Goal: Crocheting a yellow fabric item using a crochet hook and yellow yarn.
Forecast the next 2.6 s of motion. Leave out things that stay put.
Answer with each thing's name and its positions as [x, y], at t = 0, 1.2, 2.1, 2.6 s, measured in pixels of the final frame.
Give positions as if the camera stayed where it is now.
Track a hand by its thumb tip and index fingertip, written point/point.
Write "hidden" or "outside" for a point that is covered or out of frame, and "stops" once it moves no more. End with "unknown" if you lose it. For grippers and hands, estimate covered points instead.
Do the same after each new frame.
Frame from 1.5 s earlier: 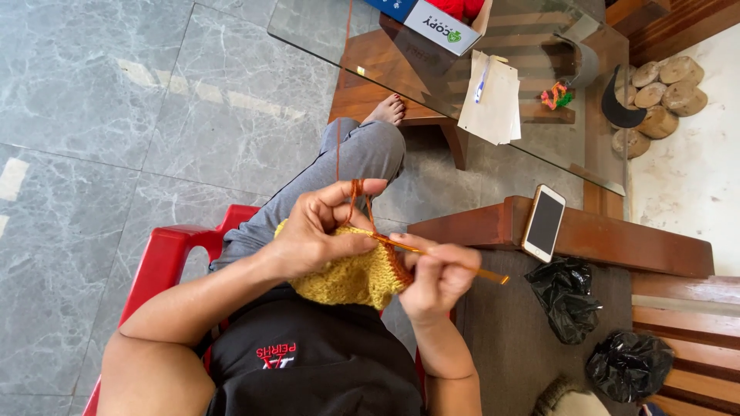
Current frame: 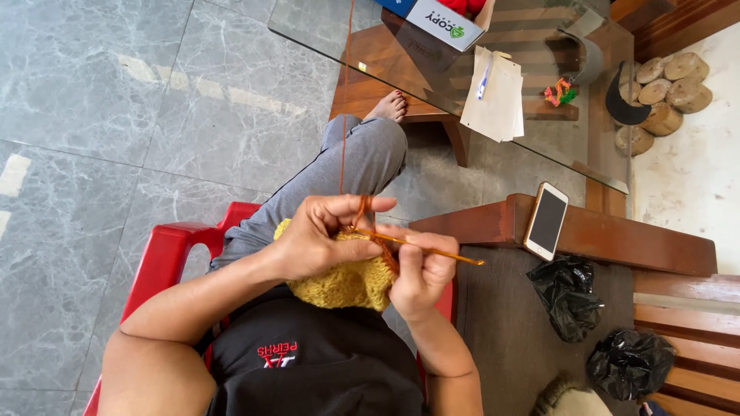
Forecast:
yellow crocheted fabric piece: [343, 281] [353, 210] [350, 231] [345, 233]
orange-gold crochet hook: [416, 246] [457, 275] [425, 194] [423, 233]
rust-orange yarn strand: [363, 206] [345, 274] [352, 173] [346, 171]
left hand: [378, 250]/[388, 200] [371, 278]/[396, 263] [372, 216]/[376, 169] [369, 208]/[370, 169]
right hand: [410, 244]/[413, 243] [430, 282]/[429, 276] [428, 190]/[423, 189] [411, 222]/[411, 218]

